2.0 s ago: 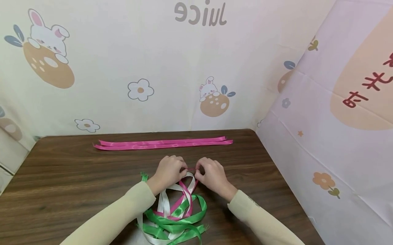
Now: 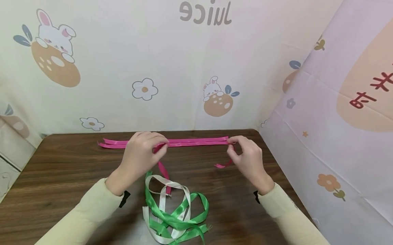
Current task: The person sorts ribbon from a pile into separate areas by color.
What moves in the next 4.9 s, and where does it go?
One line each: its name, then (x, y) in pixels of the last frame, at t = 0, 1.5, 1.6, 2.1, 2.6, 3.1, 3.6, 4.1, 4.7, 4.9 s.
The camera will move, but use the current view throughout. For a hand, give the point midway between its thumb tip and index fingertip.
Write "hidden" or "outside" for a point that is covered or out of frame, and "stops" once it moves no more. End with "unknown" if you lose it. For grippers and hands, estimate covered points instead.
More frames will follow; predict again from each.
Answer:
pink satin ribbon: (184, 143) (175, 142) (175, 142) (174, 145) (173, 146) (172, 149) (172, 150) (170, 149) stops
left hand: (172, 144) (112, 145) (109, 145) (104, 147) (104, 148) (107, 151) (108, 154) (105, 152) stops
right hand: (237, 143) (250, 138) (251, 139) (255, 141) (253, 142) (248, 146) (244, 148) stops

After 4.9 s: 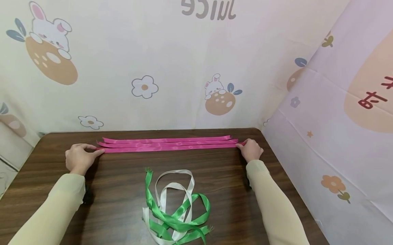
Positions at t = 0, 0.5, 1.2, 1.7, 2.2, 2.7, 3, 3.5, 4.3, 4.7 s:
left hand: (103, 151) (99, 149) (95, 143) (117, 147) (136, 151) (149, 157) (158, 164) (166, 172) (165, 177) (165, 173)
right hand: (247, 146) (249, 145) (252, 141) (240, 144) (224, 149) (213, 156) (206, 159) (197, 168) (199, 175) (203, 170)

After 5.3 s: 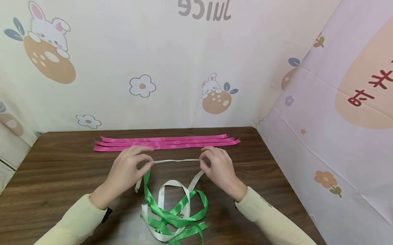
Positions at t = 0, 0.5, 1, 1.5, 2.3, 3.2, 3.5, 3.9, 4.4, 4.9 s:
white satin ribbon: (179, 161) (178, 157) (176, 153) (174, 150) (172, 152) stops
left hand: (157, 164) (150, 159) (141, 155) (130, 153) (122, 156) (123, 158) (121, 156) (121, 155) (118, 154) (128, 156)
right hand: (207, 161) (215, 158) (221, 154) (229, 151) (234, 149) (229, 152) (229, 152) (231, 151) (236, 151) (234, 153)

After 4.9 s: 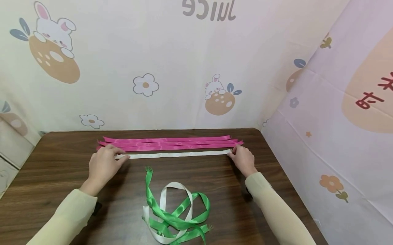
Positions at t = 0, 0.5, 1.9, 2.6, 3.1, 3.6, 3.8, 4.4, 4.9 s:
white satin ribbon: (182, 233) (182, 233) (182, 233) (182, 233) (182, 233) (181, 231) (188, 220) (204, 199) (203, 169)
left hand: (131, 156) (140, 160) (165, 173) (172, 179) (176, 183) (177, 190) (177, 190) (173, 181) (167, 172)
right hand: (237, 154) (238, 155) (212, 171) (200, 184) (191, 195) (195, 193) (196, 192) (207, 181) (216, 172)

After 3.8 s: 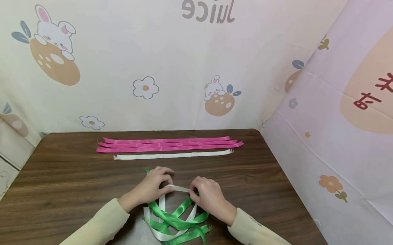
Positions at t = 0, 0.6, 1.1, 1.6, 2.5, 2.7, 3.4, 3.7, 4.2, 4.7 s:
white satin ribbon: (188, 220) (204, 200) (203, 170) (195, 162) (184, 156) (182, 155) (178, 156) (177, 157) (175, 159) (175, 160)
left hand: (178, 190) (173, 182) (167, 173) (155, 166) (134, 160) (130, 158) (122, 157) (119, 157) (119, 159) (118, 162)
right hand: (196, 193) (207, 182) (216, 172) (225, 165) (243, 155) (245, 154) (248, 155) (247, 155) (244, 156) (243, 156)

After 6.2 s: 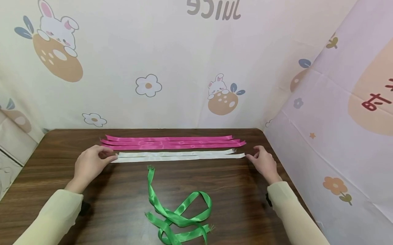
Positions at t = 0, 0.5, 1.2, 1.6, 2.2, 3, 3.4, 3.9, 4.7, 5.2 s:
green satin ribbon: (181, 220) (181, 220) (181, 220) (181, 220) (182, 220) (194, 210) (197, 206) (197, 196) (203, 181) (203, 173)
left hand: (119, 156) (135, 161) (161, 182) (172, 201) (190, 213) (195, 214) (192, 206) (179, 192) (162, 178) (156, 173)
right hand: (258, 152) (246, 155) (221, 178) (210, 197) (206, 217) (208, 210) (215, 207) (231, 202) (259, 187) (267, 175)

